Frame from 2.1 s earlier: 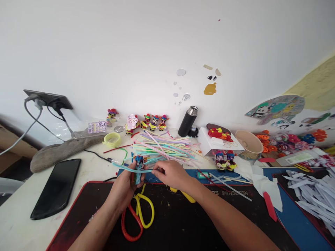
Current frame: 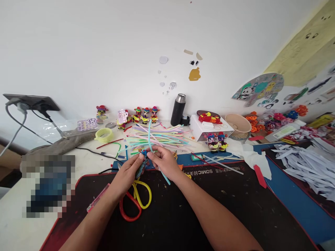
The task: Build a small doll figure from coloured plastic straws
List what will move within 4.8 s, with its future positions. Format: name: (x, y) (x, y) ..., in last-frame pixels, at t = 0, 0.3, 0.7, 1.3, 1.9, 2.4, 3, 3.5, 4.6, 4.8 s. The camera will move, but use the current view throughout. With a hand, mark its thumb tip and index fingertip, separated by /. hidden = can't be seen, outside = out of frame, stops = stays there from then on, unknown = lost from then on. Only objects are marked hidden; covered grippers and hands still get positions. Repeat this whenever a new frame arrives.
light blue plastic straw: (153, 153) (153, 154) (158, 154) (150, 155) (152, 154) (157, 149) (158, 157) (158, 157) (159, 154) (164, 144)
blue and red doll head: (145, 153) (147, 154) (151, 155) (146, 160) stops
orange and light blue doll body: (140, 169) (141, 170) (137, 157) (135, 156) (139, 156) (139, 157) (144, 161) (146, 160) (136, 153) (138, 153)
left hand: (147, 155)/(147, 158) (149, 156)/(147, 160) (142, 157)/(142, 149) (144, 157)/(142, 149) (146, 159)/(144, 153) (146, 159)/(144, 152) (150, 165)/(149, 157) (151, 164)/(153, 155) (142, 154)/(140, 148) (144, 155)/(143, 148)
right hand: (147, 153)/(147, 152) (145, 156)/(147, 157) (149, 155)/(153, 158) (147, 162)/(149, 162) (148, 158)/(150, 156) (153, 152)/(157, 158) (148, 155)/(151, 158) (147, 157)/(150, 157) (156, 157)/(159, 162) (159, 147)/(163, 150)

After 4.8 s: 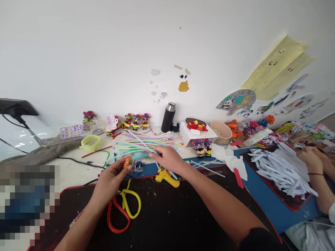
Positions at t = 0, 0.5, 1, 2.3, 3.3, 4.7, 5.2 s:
yellow hot glue gun: (165, 176) (164, 176) (166, 174) (160, 154) (152, 161) stops
left hand: (135, 164)/(133, 156) (136, 166)/(134, 158) (135, 165)/(133, 158) (132, 166)/(131, 156) (128, 164)/(128, 156) stops
right hand: (149, 154)/(153, 157) (162, 172)/(165, 165) (168, 181)/(168, 172) (162, 155)/(153, 163) (145, 167)/(144, 179) (143, 169)/(148, 182) (143, 169)/(148, 183)

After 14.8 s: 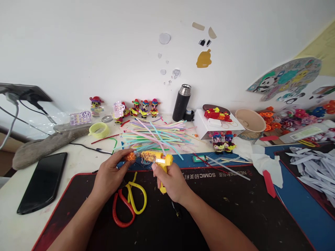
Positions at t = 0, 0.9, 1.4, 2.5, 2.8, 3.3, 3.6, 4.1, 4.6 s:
orange and light blue doll body: (131, 157) (129, 156) (130, 157) (132, 158) (132, 158) (131, 157) (130, 156) (123, 150) (125, 151)
yellow hot glue gun: (161, 162) (159, 164) (158, 164) (160, 163) (159, 163) (160, 163) (159, 163) (159, 166) (177, 170)
left hand: (134, 158)/(134, 150) (133, 157)/(132, 149) (133, 158)/(135, 150) (133, 160)/(136, 152) (132, 159)/(135, 151) (132, 158)/(134, 150) (133, 158)/(133, 150) (128, 153)/(125, 145) (130, 155)/(129, 146)
right hand: (150, 164)/(156, 178) (148, 167)/(155, 181) (147, 167)/(154, 182) (150, 166)/(155, 180) (150, 167)/(155, 181) (150, 166)/(155, 180) (149, 166)/(154, 180) (150, 168)/(149, 178) (170, 168)/(167, 176)

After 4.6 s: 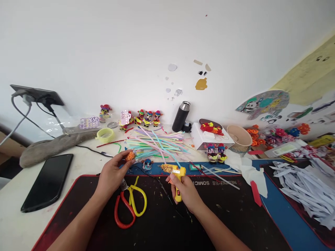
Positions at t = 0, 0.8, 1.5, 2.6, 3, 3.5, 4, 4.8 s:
blue and red doll head: (147, 165) (147, 165) (147, 163) (145, 163) (145, 151) (140, 152) (142, 154) (147, 148)
orange and light blue doll body: (130, 155) (134, 158) (134, 159) (133, 157) (135, 161) (135, 161) (136, 164) (135, 160)
yellow hot glue gun: (176, 174) (160, 178) (153, 184) stops
left hand: (135, 159)/(133, 151) (138, 160)/(137, 153) (137, 160)/(136, 154) (136, 160)/(136, 152) (138, 165)/(140, 158) (138, 164)/(140, 158) (138, 167)/(141, 160) (139, 162)/(141, 157)
right hand: (170, 172)/(166, 181) (157, 187)/(165, 181) (149, 165)/(152, 161) (144, 165)/(147, 159) (147, 152)/(150, 148) (143, 152)/(145, 150) (142, 157)/(143, 158) (146, 150)/(148, 152)

